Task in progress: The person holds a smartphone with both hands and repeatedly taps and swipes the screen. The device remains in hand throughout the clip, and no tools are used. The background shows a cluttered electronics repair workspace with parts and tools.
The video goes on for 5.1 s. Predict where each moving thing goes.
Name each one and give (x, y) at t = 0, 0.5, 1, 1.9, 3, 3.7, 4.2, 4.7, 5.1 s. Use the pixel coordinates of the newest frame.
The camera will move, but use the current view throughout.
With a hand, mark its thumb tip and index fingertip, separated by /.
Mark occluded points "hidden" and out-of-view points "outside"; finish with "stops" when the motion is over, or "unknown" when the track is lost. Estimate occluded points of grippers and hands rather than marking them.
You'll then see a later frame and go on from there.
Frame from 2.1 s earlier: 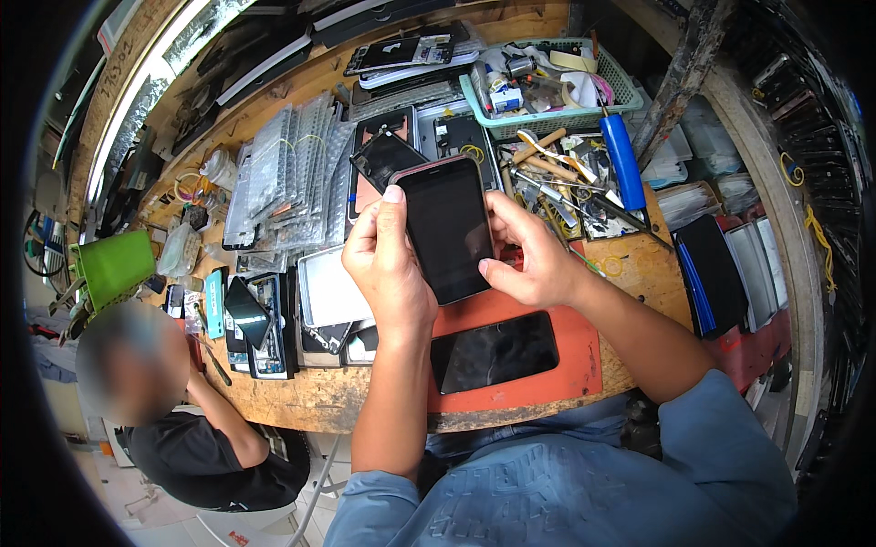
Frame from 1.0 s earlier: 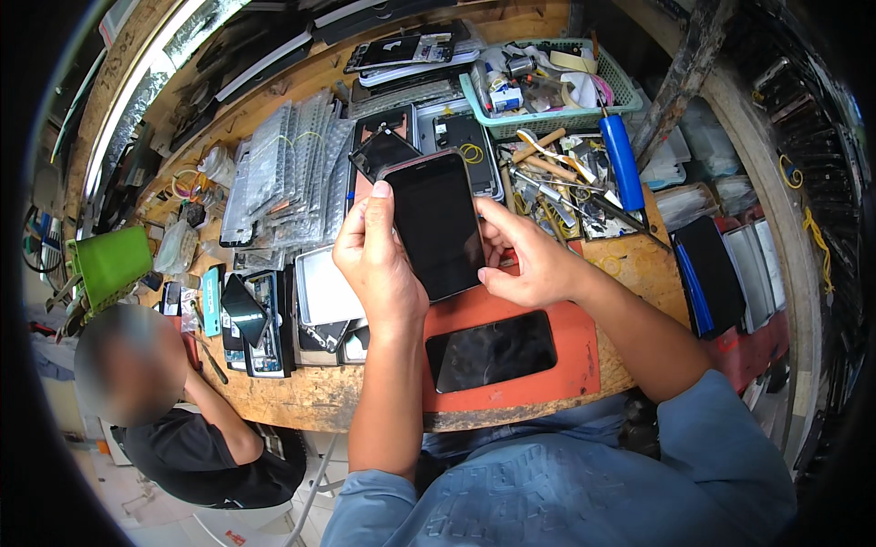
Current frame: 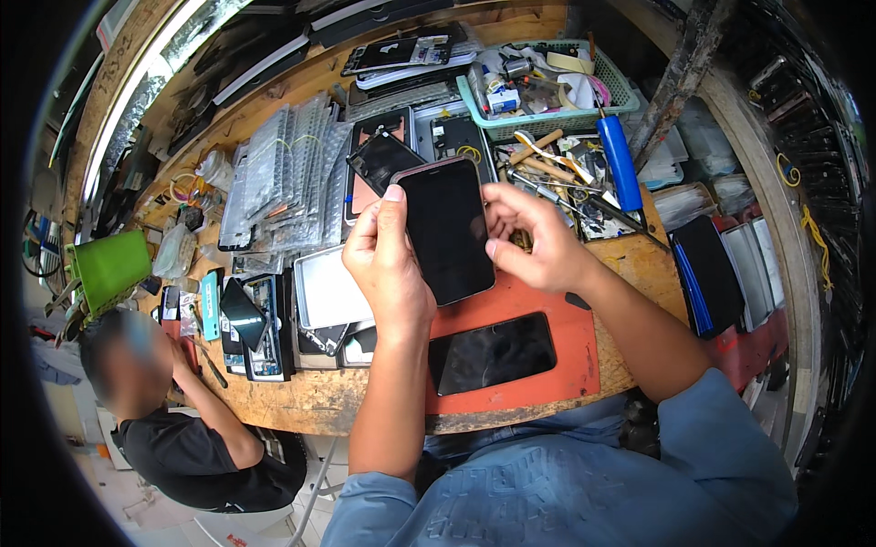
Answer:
left hand: (390, 188)/(404, 218) (400, 190)/(421, 202) (399, 193)/(414, 219) (393, 188)/(413, 206) (386, 190)/(409, 197) (392, 191)/(414, 200) (393, 190)/(413, 200) stops
right hand: (490, 248)/(471, 203) (489, 224)/(486, 205) (492, 232)/(485, 209) (478, 266)/(466, 206) (466, 279)/(462, 188) (484, 223)/(467, 224) (493, 218)/(473, 227) stops

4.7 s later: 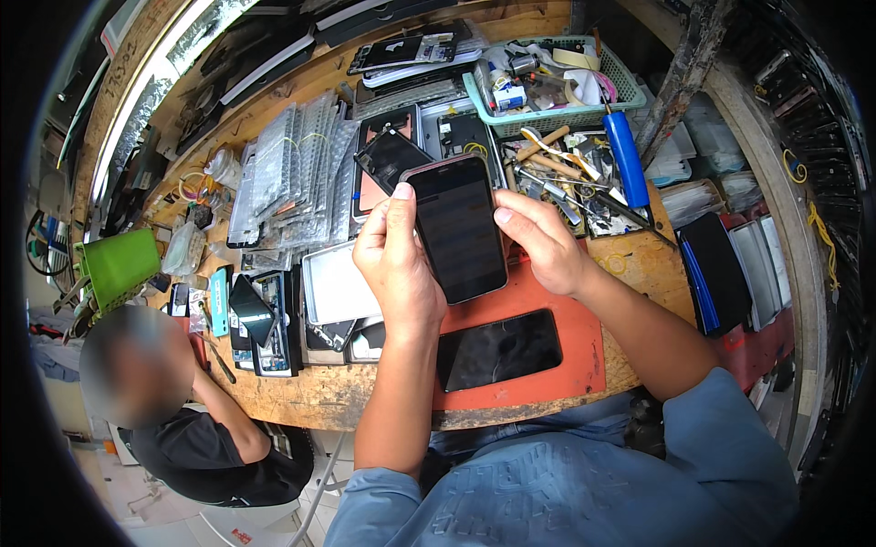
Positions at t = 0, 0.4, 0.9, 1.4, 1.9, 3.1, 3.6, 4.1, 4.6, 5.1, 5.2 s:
right hand: (498, 213)/(478, 222) (498, 214)/(482, 225) (485, 248)/(474, 229) (484, 244)/(475, 229) (484, 236)/(479, 232) (486, 245)/(479, 231) (484, 244)/(478, 231) (484, 243)/(478, 231) (483, 236)/(477, 230) (484, 245)/(482, 233) (484, 246)/(483, 234)

